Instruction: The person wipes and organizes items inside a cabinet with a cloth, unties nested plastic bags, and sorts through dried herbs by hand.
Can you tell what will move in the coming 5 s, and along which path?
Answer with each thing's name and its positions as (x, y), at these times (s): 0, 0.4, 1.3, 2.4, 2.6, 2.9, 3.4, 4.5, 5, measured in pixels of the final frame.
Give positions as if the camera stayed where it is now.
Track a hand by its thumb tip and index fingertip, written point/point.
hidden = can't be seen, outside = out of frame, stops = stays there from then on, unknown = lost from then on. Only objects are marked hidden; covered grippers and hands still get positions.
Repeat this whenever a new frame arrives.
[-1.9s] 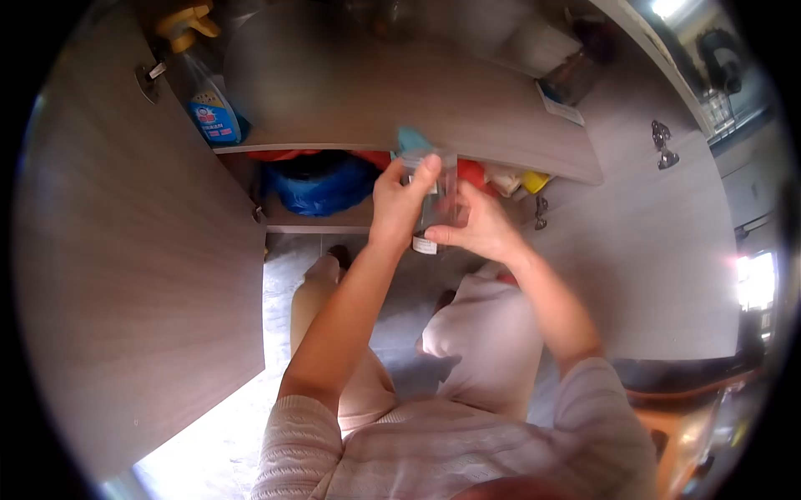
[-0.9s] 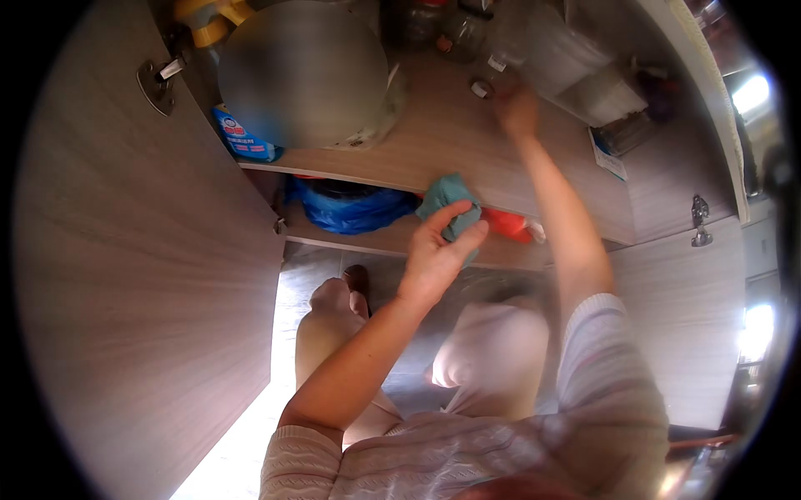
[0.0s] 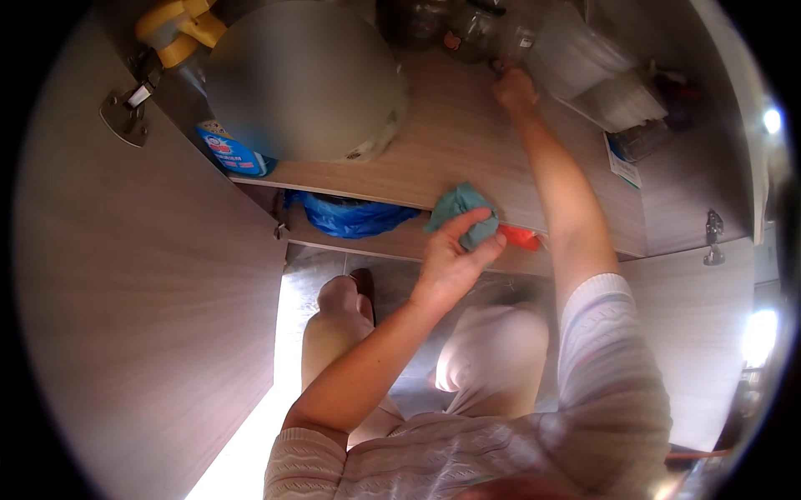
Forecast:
teal cleaning cloth: (463, 211) (462, 210) (464, 211) (467, 210) (467, 210) (468, 211) (468, 210) (508, 294) (539, 308)
right hand: (495, 79)/(500, 57) (495, 70)/(509, 46) (492, 71)/(500, 58) (547, 90)/(547, 87) (538, 84)/(538, 83) (548, 64)/(540, 81) (561, 66)/(555, 86) (532, 447)/(534, 445) (468, 480)/(466, 477)

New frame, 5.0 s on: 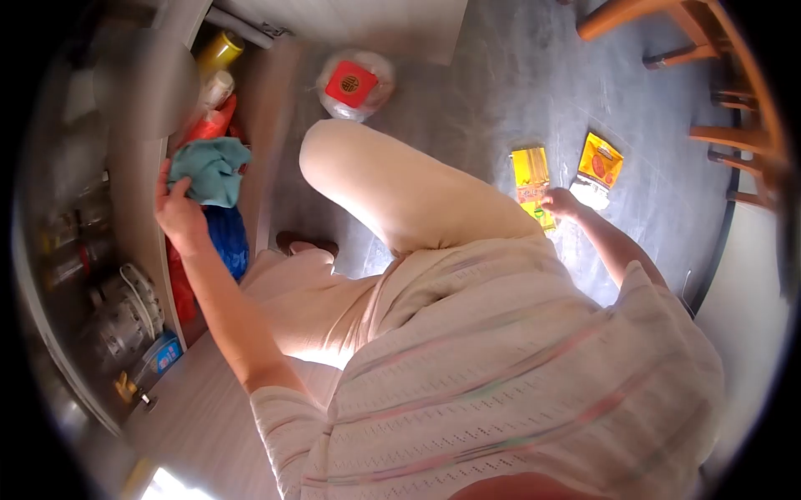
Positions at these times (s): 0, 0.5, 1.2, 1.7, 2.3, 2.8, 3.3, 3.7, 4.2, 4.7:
teal cleaning cloth: (210, 170) (154, 105) stops
stack of round translucent plastic tubs: hidden hidden (83, 233) (83, 233) (93, 232) (92, 203) (88, 189) (79, 175) stops
left hand: (183, 179)/(170, 159) (145, 132)/(126, 130) (147, 239)/(158, 222) (144, 294)/(141, 302) (136, 242)/(120, 252) (115, 227)/(99, 230) (88, 211)/(73, 200) (86, 191)/(68, 182) (139, 65)/(139, 61) (133, 71)/(134, 72)
right hand: (543, 207)/(542, 206) (381, 97)/(385, 92) (389, 82)/(393, 95) (130, 193)/(97, 153) (112, 217)/(106, 183) (97, 176)/(109, 151) (117, 173)/(132, 164) (164, 52)/(164, 39) stops

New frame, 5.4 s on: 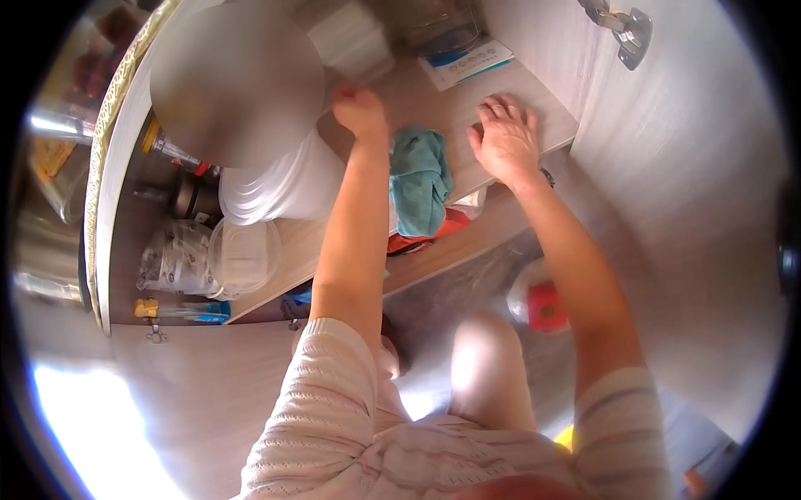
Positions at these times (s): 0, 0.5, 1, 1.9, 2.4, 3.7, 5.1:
stack of round translucent plastic tubs: (278, 182) (278, 182) (278, 182) (278, 182) (278, 182) (260, 185) (288, 102)
left hand: (358, 89)/(351, 86) (339, 74)/(325, 66) (350, 68)/(340, 63) (367, 64)/(350, 50) (333, 246)/(327, 218) (212, 213)/(241, 189) (283, 104)/(257, 97)
right hand: (474, 129)/(484, 109) (475, 128)/(484, 110) (474, 129)/(483, 109) (475, 128)/(484, 109) (475, 127)/(482, 107) (309, 102)/(335, 105) (364, 130)/(373, 102)

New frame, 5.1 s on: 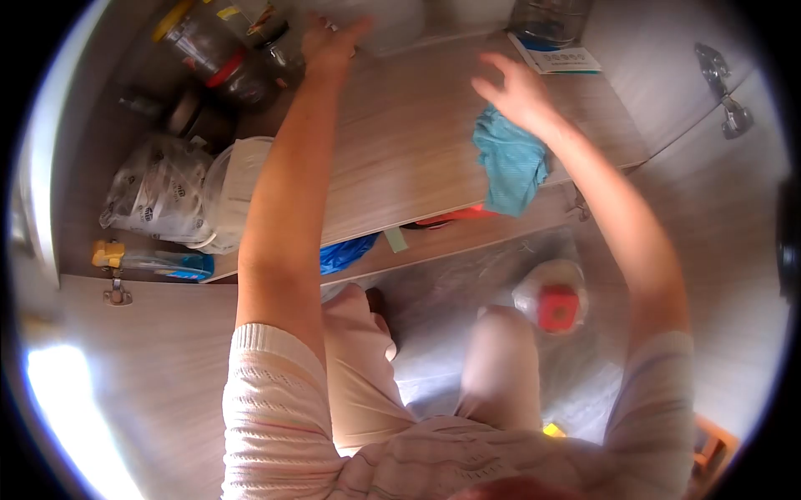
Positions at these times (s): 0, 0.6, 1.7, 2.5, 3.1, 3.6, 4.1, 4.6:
stack of round translucent plastic tubs: (379, 20) outside (379, 7) stops
left hand: (370, 21)/(330, 5) (382, 18)/(315, 10) (224, 266)/(209, 256) (232, 228)/(234, 229) (211, 19)/(206, 17) outside (341, 2)/outside (305, 0)/outside
right hand: (474, 83)/(483, 57) (498, 115)/(502, 100) stops

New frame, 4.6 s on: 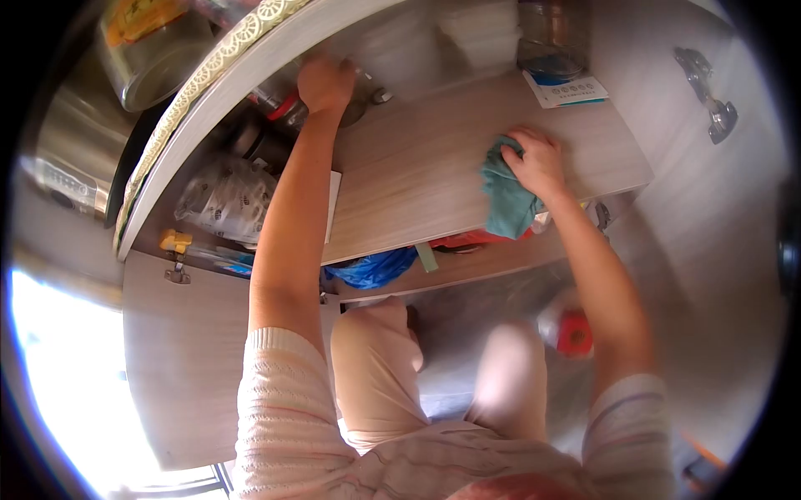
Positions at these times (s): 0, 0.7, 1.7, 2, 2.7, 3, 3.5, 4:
teal cleaning cloth: (508, 190) (507, 192) (511, 190) (512, 190) (512, 192) (513, 191) (512, 212) (512, 212)
white printed paper booklet: (333, 204) (333, 204) (316, 184) (327, 64) hidden hidden hidden hidden
left hand: (340, 58)/(333, 38) (302, 164)/(292, 149) (293, 213)/(287, 203) (297, 95)/(303, 72) outside outside (478, 219)/(488, 205) unknown
right hand: (506, 148)/(510, 135) (504, 145)/(507, 133) (507, 149)/(512, 137) (508, 149)/(512, 139) (508, 149)/(513, 138) (508, 149)/(513, 138) (491, 143)/(498, 135) unknown

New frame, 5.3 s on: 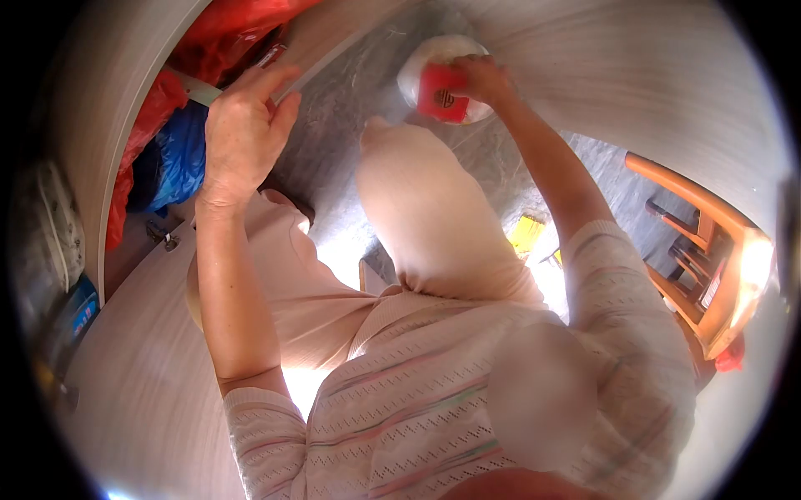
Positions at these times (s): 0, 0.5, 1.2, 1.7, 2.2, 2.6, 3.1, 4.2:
red square packet with gold emblem: (443, 95) (459, 106) (504, 207) (504, 207) hidden hidden hidden hidden
translucent plastic bag of dried herbs: (442, 76) (442, 76) (442, 76) (460, 99) (378, 252) (279, 452) (326, 461) (383, 472)
left hand: (293, 98)/(294, 74) (296, 101)/(299, 79) (348, 128)/(347, 104) (309, 136)/(307, 118) (318, 140)/(322, 115) (367, 174)/(360, 140) (305, 257)/(304, 237) (404, 359)/(420, 353)
right hand: (455, 98)/(455, 61) (467, 120)/(471, 81) (504, 146)/(515, 126) (475, 97)/(480, 92) (476, 68)/(465, 62) (533, 75)/(490, 46) (459, 154)/(445, 138) (399, 343)/(400, 310)

